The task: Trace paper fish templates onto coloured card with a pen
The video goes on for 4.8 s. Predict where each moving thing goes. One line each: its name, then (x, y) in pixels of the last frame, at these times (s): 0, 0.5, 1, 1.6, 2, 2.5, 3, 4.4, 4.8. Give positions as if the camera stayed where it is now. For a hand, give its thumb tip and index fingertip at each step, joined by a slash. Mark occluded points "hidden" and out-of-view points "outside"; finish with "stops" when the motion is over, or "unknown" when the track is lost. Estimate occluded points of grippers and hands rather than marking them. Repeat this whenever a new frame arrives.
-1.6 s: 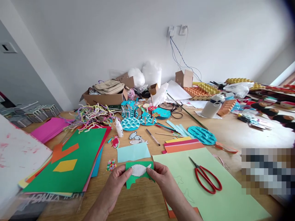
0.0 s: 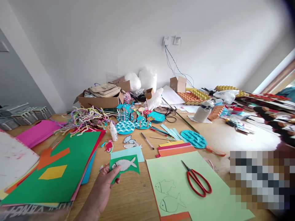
small dark green card piece: (124, 166) (126, 169) (131, 173) (132, 174) (131, 175) (129, 178) (128, 175) (129, 170) (128, 168)
white paper fish template: (124, 165) (126, 168) (130, 170) (131, 171) (130, 174) (129, 177) (129, 175) (128, 169) (128, 166)
left hand: (122, 166)/(121, 167) (125, 169)/(124, 173) (122, 167)/(127, 169) (125, 171)/(122, 180) (124, 171)/(124, 178) (128, 176)/(126, 179) (128, 174)/(126, 176) (127, 168)/(129, 168) (127, 166)/(129, 165)

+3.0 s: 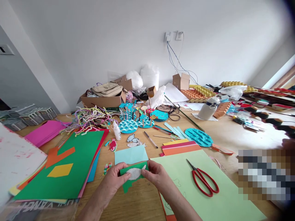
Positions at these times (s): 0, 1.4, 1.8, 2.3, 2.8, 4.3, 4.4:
small dark green card piece: (133, 174) (133, 169) (133, 167) (134, 166) (133, 167) (136, 169) (136, 170)
white paper fish template: (134, 174) (133, 168) (133, 165) (133, 164) (132, 165) (136, 166) (136, 167)
left hand: (133, 173)/(130, 175) (132, 167)/(134, 167) (132, 165)/(134, 164) (124, 160)/(126, 161) (129, 166)/(131, 165) (124, 162)/(128, 162) (127, 164)/(129, 163)
right hand: (141, 169)/(143, 173) (141, 164)/(146, 171) (139, 164)/(138, 166) (138, 162)/(137, 164) (137, 163)/(138, 166) (143, 163)/(143, 168) (143, 163)/(143, 167)

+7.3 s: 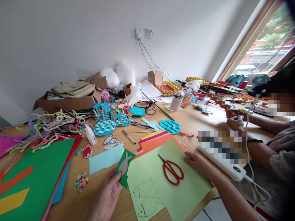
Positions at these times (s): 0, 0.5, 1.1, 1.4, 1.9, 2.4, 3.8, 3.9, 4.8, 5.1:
small dark green card piece: (124, 167) (118, 170) (111, 172) (111, 175) (118, 177) (126, 177) (131, 176) (131, 177) (140, 176) (141, 176)
white paper fish template: (124, 166) (117, 169) (110, 171) (111, 173) (117, 175) (126, 175) (131, 175) (131, 175) (141, 174) (142, 174)
light green sheet with fish outlines: (168, 178) (161, 183) (154, 186) (153, 186) (148, 183) (147, 186) stops
red-handled scissors: (171, 169) (171, 169) (171, 169) (171, 169) (171, 169) (149, 174) (150, 144) stops
left hand: (121, 172)/(121, 165) (114, 176)/(113, 170) (107, 178)/(104, 171) (107, 180)/(106, 173) (116, 180)/(112, 174) (125, 177)/(122, 173) (129, 176)/(127, 168) (127, 175)/(125, 166) (106, 165)/(112, 162) (106, 164)/(112, 160)
right hand: (184, 160)/(181, 160) (179, 163)/(176, 162) (174, 164)/(173, 166) (173, 163)/(173, 166) (169, 163)/(171, 166) (154, 176)/(152, 175) (136, 169)/(136, 160) (137, 170)/(137, 160) (149, 170)/(144, 160) (150, 170)/(145, 159)

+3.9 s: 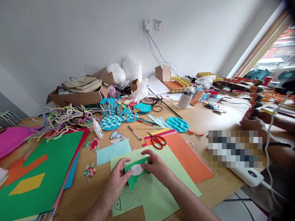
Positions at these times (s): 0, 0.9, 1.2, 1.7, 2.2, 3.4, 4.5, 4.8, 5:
small dark green card piece: (136, 171) (145, 172) (146, 172) stops
white paper fish template: (136, 169) (145, 170) (147, 170) stops
left hand: (132, 169)/(130, 161) (112, 158)/(118, 156) (112, 158)/(118, 154) (137, 184)/(147, 181) (140, 193)/(147, 181) (142, 192)/(147, 182) (129, 184)/(139, 180) (129, 190)/(140, 183) (130, 190)/(139, 184)
right hand: (142, 165)/(142, 155) (154, 167)/(150, 156) (155, 166)/(150, 156) (156, 167)/(150, 156) (159, 163)/(155, 159) (155, 165)/(151, 169) (137, 138)/(137, 135) (138, 139)/(139, 136) (145, 133)/(146, 130)

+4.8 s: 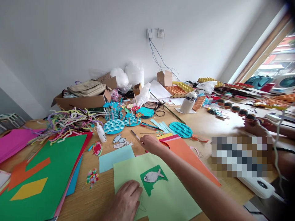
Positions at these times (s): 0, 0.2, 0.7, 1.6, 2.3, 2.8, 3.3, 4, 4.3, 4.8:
small dark green card piece: (153, 179) (153, 179) (153, 179) (153, 179) (153, 179) (153, 179) (153, 179) (150, 177) (147, 176) (147, 174)
white paper fish template: (153, 177) (153, 177) (153, 177) (153, 177) (153, 177) (153, 177) (153, 177) (151, 175) (148, 174) (148, 172)
grey pen with black tip: (136, 137) (136, 137) (136, 137) (136, 137) (136, 137) (136, 136) (167, 161) (163, 169) (160, 167) (162, 166)
red pencil: (148, 126) (148, 126) (151, 130) (160, 140) (147, 129) stops
left hand: (133, 198)/(144, 191) (134, 199)/(143, 192) (133, 197)/(142, 193) (131, 202)/(144, 195) (134, 199)/(142, 196) (134, 203)/(144, 198) unknown
right hand: (142, 144)/(142, 141) (149, 138)/(149, 135) unknown

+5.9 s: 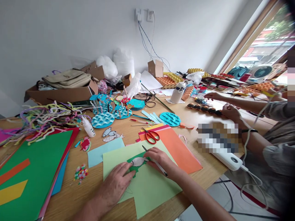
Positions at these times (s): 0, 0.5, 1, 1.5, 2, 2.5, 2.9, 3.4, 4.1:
grey pen with black tip: (155, 161) (154, 159) (155, 160) (157, 158) (151, 164) (148, 166) (147, 167) (148, 167) (151, 166)
left hand: (129, 176)/(136, 172) (128, 178)/(136, 174) (128, 172)/(136, 167) (130, 163)/(137, 167) (134, 162)/(136, 166) stops
right hand: (147, 160)/(143, 159) (147, 159)/(142, 158) (145, 158)/(141, 158) (147, 161)/(145, 161) (143, 167)/(140, 167) (139, 168)/(135, 169) (138, 168)/(135, 169) (139, 168)/(135, 169) (143, 168)/(140, 169)

